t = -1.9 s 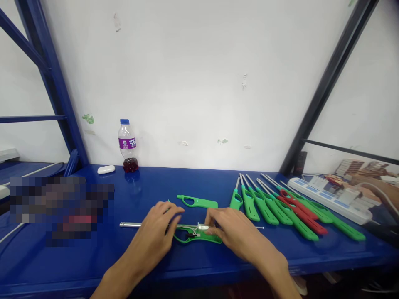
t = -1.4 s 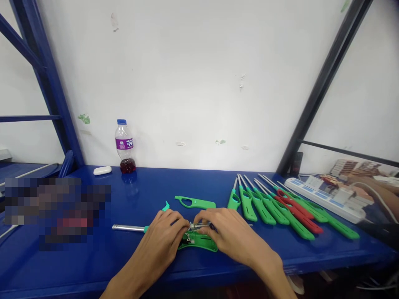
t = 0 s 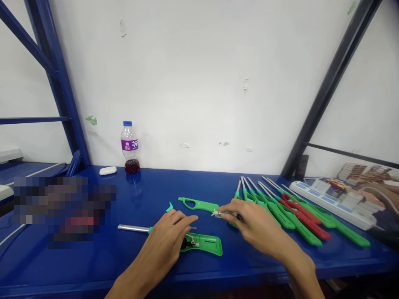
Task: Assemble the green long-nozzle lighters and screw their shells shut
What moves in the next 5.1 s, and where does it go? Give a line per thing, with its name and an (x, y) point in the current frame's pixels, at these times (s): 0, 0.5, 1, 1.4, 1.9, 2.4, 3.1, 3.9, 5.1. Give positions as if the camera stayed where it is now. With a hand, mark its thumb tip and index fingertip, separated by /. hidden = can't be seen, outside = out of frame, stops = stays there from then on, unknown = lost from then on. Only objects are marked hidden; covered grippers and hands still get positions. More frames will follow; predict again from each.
green lighter shell half: (199, 243) (200, 243) (200, 243) (195, 241) (198, 239) (204, 242) (216, 235) (212, 224) (213, 224)
clear lighter gas tank: (221, 214) (205, 226) (210, 222) (211, 217) stops
tiny clear plastic ring: hidden (194, 225) (185, 217) (187, 212) (187, 212) (187, 212) hidden hidden hidden
metal nozzle tube with wires: (142, 229) (142, 229) (142, 229) (153, 229) (152, 222) (153, 210) (149, 215) stops
small red and blue screwdriver: (243, 218) (226, 228) (227, 222) (225, 227) (247, 232) (257, 237) (274, 225) (265, 212) (247, 209)
green long-nozzle lighter body: (237, 198) (237, 198) (237, 198) (237, 198) (237, 198) (237, 198) (238, 210) (251, 206) (198, 239)
metal nozzle tube with wires: (239, 186) (239, 186) (239, 186) (239, 186) (239, 186) (239, 186) (241, 187) (227, 172) (135, 231)
left hand: (183, 224)/(199, 220) (190, 222)/(193, 230) (181, 217)/(188, 218) (162, 225)/(172, 219) (158, 225)/(178, 224) (158, 212)/(172, 209) (162, 214)/(172, 210) (198, 241)/(211, 219) (172, 244)/(182, 224)
right hand: (225, 213)/(217, 213) (205, 223)/(197, 230) (208, 222)/(205, 222) (201, 246)/(202, 227) (206, 249)/(207, 238) (219, 251)/(215, 237) (230, 207)/(234, 206) (246, 208)/(239, 205) (241, 184)/(250, 221)

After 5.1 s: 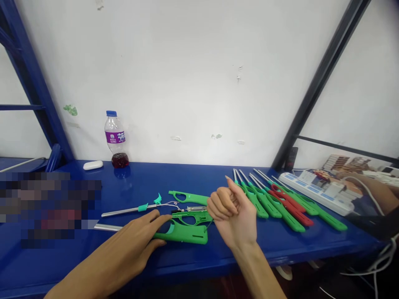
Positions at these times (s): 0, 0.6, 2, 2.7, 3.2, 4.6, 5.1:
small red and blue screwdriver: (233, 202) (213, 209) (211, 212) (212, 210) (210, 208) (210, 206) (208, 201)
metal nozzle tube with wires: (115, 228) (109, 232) (104, 240) (106, 240) (104, 241) stops
right hand: (228, 177)/(236, 213) (211, 195)/(203, 192) (213, 202)/(206, 203) (212, 200)/(209, 201) (214, 197)/(207, 199) (207, 204)/(203, 197) (208, 197)/(199, 191)

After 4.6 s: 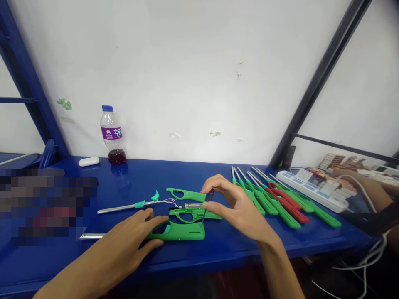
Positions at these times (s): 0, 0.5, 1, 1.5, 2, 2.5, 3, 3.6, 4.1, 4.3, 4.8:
small red and blue screwdriver: (207, 203) (205, 197) (212, 183) (231, 213) (216, 205) (207, 202) (208, 202) (233, 211) (240, 222) (240, 228) (224, 214)
green long-nozzle lighter body: (180, 232) (179, 230) (180, 228) (179, 229) (180, 229) (181, 228) (183, 229) (200, 220) (199, 224) (195, 222) (188, 223)
teal lighter trigger: (167, 228) (168, 226) (168, 226) (167, 227) (168, 227) (169, 226) (171, 224) (193, 217) (191, 223) (190, 224) (188, 227)
metal nozzle tube with wires: (100, 237) (98, 239) (96, 242) (95, 243) (98, 239) (100, 239) (109, 228) (114, 214) (104, 226) (98, 233) (105, 216)
left hand: (158, 235)/(168, 219) (157, 234)/(168, 218) (158, 233)/(168, 218) (156, 234)/(167, 218) (157, 234)/(168, 218) (157, 234)/(168, 221) (158, 233)/(169, 219) (162, 223)/(175, 218) (157, 226)/(166, 235) (159, 222)/(156, 242) (159, 222)/(174, 209)
right hand: (204, 200)/(200, 193) (205, 194)/(196, 188) (211, 188)/(199, 173) (203, 223)/(200, 221) (202, 209)/(203, 213) (189, 191)/(186, 194) (188, 195)/(189, 206) (203, 237)/(203, 218) (202, 237)/(200, 217) (206, 227)/(199, 215) (172, 245)/(177, 218)

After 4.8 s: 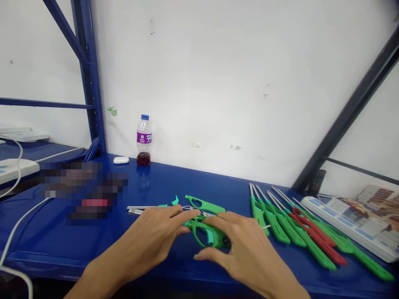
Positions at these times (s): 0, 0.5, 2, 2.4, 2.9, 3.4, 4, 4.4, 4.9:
small red and blue screwdriver: (249, 232) (237, 233) (264, 241) (265, 242) (263, 241) (240, 240) (250, 243) (242, 240) (243, 238)
green long-nozzle lighter body: (211, 233) (204, 238) (210, 249) (210, 251) (212, 249) (215, 250) (214, 258) (211, 256) (211, 256)
teal lighter trigger: (210, 238) hidden (197, 243) (197, 246) (190, 219) hidden hidden hidden hidden
clear lighter gas tank: hidden hidden (218, 245) (218, 247) (219, 237) (219, 235) (217, 237) (221, 231) (219, 230)
metal nozzle tube with wires: (140, 212) hidden (144, 228) (141, 235) (147, 236) (152, 235) (149, 242) (146, 244) (146, 244)
left hand: (184, 227)/(197, 217) (178, 227)/(183, 231) (188, 234)/(187, 243) (181, 231)/(187, 242) (193, 223)/(202, 222) (203, 228)/(209, 232) (193, 227)/(211, 233) (189, 226)/(211, 214) (201, 225)/(211, 225)
right hand: (196, 252)/(200, 227) (192, 249)/(198, 235) (228, 251)/(223, 243) (231, 247)/(223, 247) (228, 243)/(223, 241) (225, 242)/(223, 240) (217, 243)/(213, 238) (224, 235)/(213, 227) (225, 230)/(210, 227)

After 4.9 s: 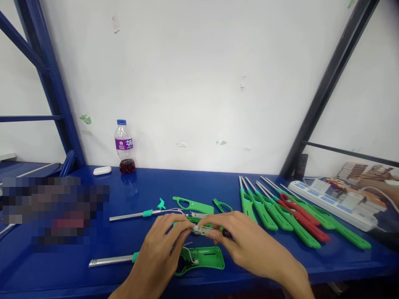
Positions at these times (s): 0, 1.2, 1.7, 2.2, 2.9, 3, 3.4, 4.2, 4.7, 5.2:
metal nozzle tube with wires: (138, 215) (138, 215) (138, 215) (138, 215) (138, 215) (138, 215) (138, 215) (138, 215) (145, 212) (145, 210)
small red and blue screwdriver: (228, 235) (222, 213) (220, 211) (249, 242) (235, 244) (233, 244) (226, 245) (253, 210) (258, 213) (255, 214)
green long-nozzle lighter body: (201, 258) (201, 258) (201, 258) (194, 256) (196, 252) (197, 252) (207, 247) (237, 215) stops
clear lighter gas tank: (204, 230) (199, 210) (194, 210) stops
tiny clear plastic ring: (193, 228) (167, 218) (165, 222) (163, 226) stops
metal nozzle tube with wires: (125, 259) (125, 259) (142, 254) (140, 248) (143, 235) (144, 231) (141, 210) (141, 202) (145, 207) (146, 207)
left hand: (186, 227)/(195, 226) (165, 214)/(167, 221) (158, 240)/(167, 231) (153, 244)/(162, 249) (157, 233)/(174, 235) (157, 229)/(173, 232) (150, 211)/(159, 204) (147, 204)/(157, 197) (152, 206)/(157, 205) (154, 211)/(156, 206)
right hand: (209, 229)/(196, 228) (199, 208)/(199, 208) (200, 208)/(201, 212) (203, 274)/(203, 249) (206, 270)/(209, 249) (207, 269)/(209, 249) (213, 270)/(217, 252) (237, 216)/(237, 209) (242, 218)/(241, 211) (240, 219)/(238, 212)

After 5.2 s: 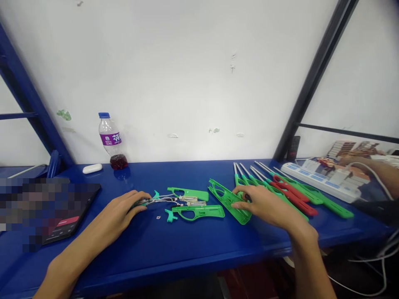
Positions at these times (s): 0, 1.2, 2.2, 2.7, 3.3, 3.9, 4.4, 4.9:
green lighter shell half: (199, 213) (199, 213) (199, 213) (199, 213) (199, 213) (199, 213) (194, 207) (186, 201)
metal nozzle tube with wires: (137, 204) (156, 170) (161, 163) stops
small red and blue screwdriver: (247, 198) (249, 196) (251, 192) (253, 190) (253, 190) (244, 196) (226, 195) (258, 200)
green long-nozzle lighter body: (231, 202) (232, 201) (235, 194) (239, 191) (238, 192) (230, 198) (215, 195) (224, 192)
metal nozzle tube with wires: (138, 201) (157, 166) (163, 161) stops
left hand: (147, 204)/(151, 200) (169, 168)/(169, 164) (170, 165)/(170, 160) (172, 164)/(171, 159) (169, 163)/(168, 158) (182, 173)/(187, 174) (190, 208)/(198, 194) (178, 204)/(193, 199)
right hand: (233, 203)/(232, 197) (236, 197)/(234, 196) (238, 193)/(236, 192) (242, 190)/(240, 189) (241, 189)/(240, 187) (234, 202)/(235, 198) (216, 199)/(219, 196) (227, 181)/(233, 191)

